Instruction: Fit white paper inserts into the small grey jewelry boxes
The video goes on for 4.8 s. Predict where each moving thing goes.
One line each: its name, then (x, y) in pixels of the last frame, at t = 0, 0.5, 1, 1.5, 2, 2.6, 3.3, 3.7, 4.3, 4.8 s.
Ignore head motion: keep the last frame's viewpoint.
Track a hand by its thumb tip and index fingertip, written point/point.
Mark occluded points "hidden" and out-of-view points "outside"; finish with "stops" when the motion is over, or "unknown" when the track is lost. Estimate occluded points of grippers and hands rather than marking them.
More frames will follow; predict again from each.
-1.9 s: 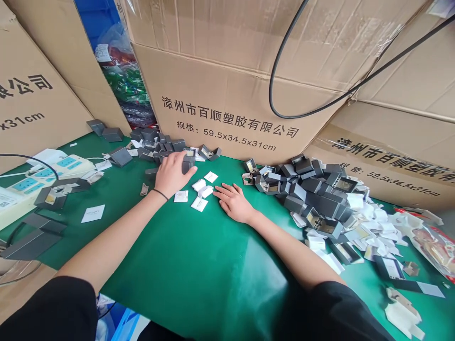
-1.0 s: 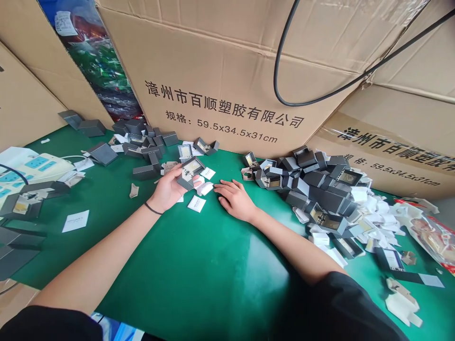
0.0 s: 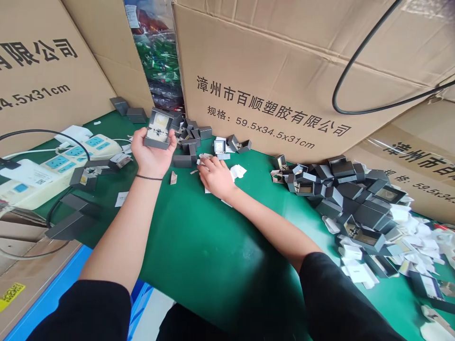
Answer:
grey jewelry box with yellow lining: (159, 130) (184, 139) (154, 137) (144, 146) (139, 149) (135, 150) (154, 149) (176, 152) (189, 146) (220, 192)
small cluster of grey boxes: (188, 135) (188, 135) (188, 135) (180, 139) (199, 157) stops
left hand: (145, 128)/(155, 126) (172, 136)/(179, 134) (139, 131)/(153, 130) (126, 135)/(141, 131) (119, 136)/(136, 132) (117, 140)/(130, 131) (144, 136)/(153, 135) (174, 138)/(187, 138) (184, 140)/(192, 136) (231, 185)/(241, 189)
right hand: (198, 175)/(195, 169) (195, 184)/(195, 181) (208, 154)/(200, 154) (190, 141)/(183, 125) (186, 127)/(181, 124) (156, 128)/(150, 129) (202, 131)/(196, 132) (267, 173)/(260, 171) (248, 174)/(237, 169) (261, 175)/(251, 172)

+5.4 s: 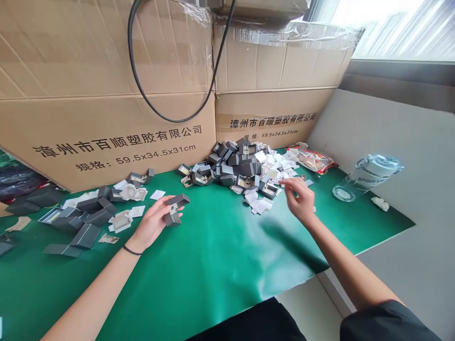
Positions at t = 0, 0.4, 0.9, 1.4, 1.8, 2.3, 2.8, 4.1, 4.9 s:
grey jewelry box with yellow lining: (175, 208) (164, 191) (164, 191) (164, 191) (164, 191) (164, 191) (164, 191) (164, 191) hidden
pile of grey boxes and white inserts: (245, 170) (245, 170) (245, 170) (245, 170) (245, 170) (245, 170) (245, 170) (234, 171) (149, 200)
grey jewelry box with open flap: (287, 183) (289, 179) (281, 178) (272, 175) (271, 176) (275, 176) (275, 176) hidden hidden
left hand: (172, 205)/(175, 196) (224, 199)/(228, 186) (299, 204)/(303, 193) (290, 192)/(289, 183) (288, 191)/(288, 187) (288, 192)/(289, 189) (287, 192)/(288, 189) (287, 193)/(283, 184) (180, 203)/(187, 184)
right hand: (285, 187)/(276, 183) (282, 185)/(292, 167) (310, 162)/(303, 164) (299, 149)/(293, 149) (288, 156)/(289, 152) (311, 146)/(313, 144) (295, 151)/(291, 151) (262, 145)/(256, 148) (204, 164)/(198, 164)

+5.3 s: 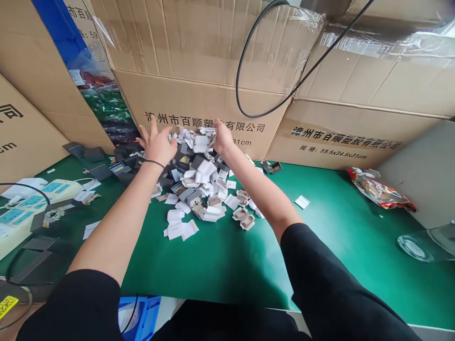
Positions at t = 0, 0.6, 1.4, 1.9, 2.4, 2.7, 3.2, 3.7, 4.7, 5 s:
pile of grey boxes and white inserts: (192, 170) (206, 171) (206, 171) (206, 171) (206, 171) (206, 171) (206, 171) (195, 166) (203, 163) (199, 165)
white paper insert card: hidden hidden hidden hidden hidden hidden (250, 173) (242, 164) (262, 179) (291, 166)
left hand: (178, 138)/(176, 128) (244, 253)/(253, 229) (271, 210)/(269, 188) (253, 174)/(257, 169) (206, 126)/(202, 121) (196, 125)/(199, 135) (256, 216)/(257, 214) (237, 199)/(242, 197) (235, 160)/(230, 158) (257, 182)/(260, 174)
right hand: (214, 119)/(213, 116) (304, 188)/(300, 185) (266, 191)/(264, 183) (257, 169)/(253, 160) (251, 145)/(247, 143) (259, 166)/(255, 166) (250, 177)/(244, 175) (245, 164)/(243, 167) (265, 177)/(261, 178) (291, 162)/(284, 164)

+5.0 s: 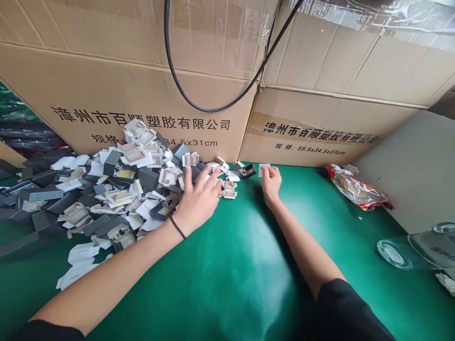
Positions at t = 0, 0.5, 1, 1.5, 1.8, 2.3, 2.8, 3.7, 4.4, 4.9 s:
small grey hinged jewelry box: (245, 170) (245, 170) (254, 167) (247, 168) (226, 178) (226, 177) (218, 182) (224, 188) stops
white paper insert card: (264, 170) (269, 166) (259, 168) (250, 172) (246, 174) (238, 178) (227, 182) (224, 186) stops
left hand: (218, 199)/(223, 186) (255, 197)/(256, 189) (248, 174)/(246, 174) (221, 177)/(221, 170) (200, 177)/(203, 173) (212, 177)/(212, 164) (214, 175)/(216, 176) (221, 180)/(226, 178) (225, 187)/(227, 180) (224, 193)/(226, 181)
right hand: (263, 167)/(257, 169) (269, 165)/(265, 169) (260, 167)/(257, 174) (252, 172)/(250, 180) (230, 188)/(227, 187) (219, 191)/(220, 188) (232, 186)/(228, 178) (229, 187)/(230, 187) (230, 188)/(229, 187) (227, 189)/(224, 187)

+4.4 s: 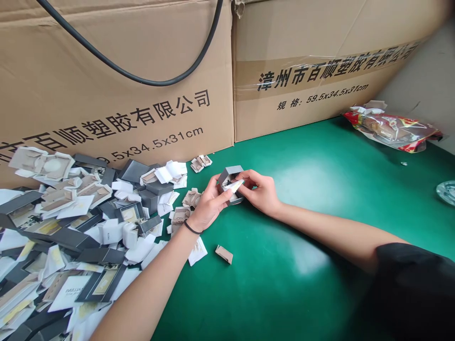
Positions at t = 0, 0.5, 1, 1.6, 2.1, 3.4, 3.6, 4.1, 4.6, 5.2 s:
small grey hinged jewelry box: (230, 185) (228, 186) (222, 186) (219, 184) (219, 184) (215, 181) (199, 178) (166, 167) (197, 184) (226, 190)
white paper insert card: (233, 188) (229, 188) (227, 187) (223, 186) (221, 186) (211, 179) (200, 178) (165, 174) (195, 187) (224, 192)
white paper insert card: (197, 251) (197, 251) (197, 251) (197, 251) (197, 251) (197, 251) (197, 251) (197, 251) (211, 243) (242, 169)
small brown cardboard insert: (224, 254) (224, 254) (224, 254) (224, 254) (224, 254) (224, 254) (224, 254) (213, 207) hidden hidden
right hand: (237, 185)/(236, 183) (234, 188)/(230, 186) (237, 188)/(228, 184) (228, 197)/(224, 190) (228, 196)/(223, 190) (235, 186)/(228, 180) (228, 208)/(228, 211) (216, 222)/(211, 208) (211, 238)/(220, 227) (246, 173)/(248, 168)

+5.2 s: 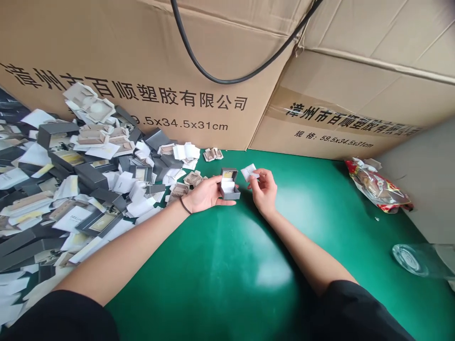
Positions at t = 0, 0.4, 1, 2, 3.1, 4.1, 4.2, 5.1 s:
small grey hinged jewelry box: (230, 185) (232, 186) (234, 185) (235, 189) (236, 190) (237, 194) (237, 194) (220, 195)
white paper insert card: (250, 172) (248, 175) (250, 176) (239, 181) (237, 181) (234, 193) (234, 192) (223, 191)
left hand: (224, 176)/(235, 179) (227, 180)/(234, 176) (227, 180)/(236, 178) (229, 183)/(235, 181) (230, 184)/(236, 182) (232, 188)/(240, 184) (232, 188)/(240, 185) (226, 184)/(234, 186)
right hand: (252, 177)/(254, 174) (249, 179)/(254, 165) (252, 176)/(255, 168) (244, 183)/(241, 184) (243, 183)/(238, 183) (243, 183)/(240, 180) (243, 183)/(240, 180) (225, 159)/(223, 161)

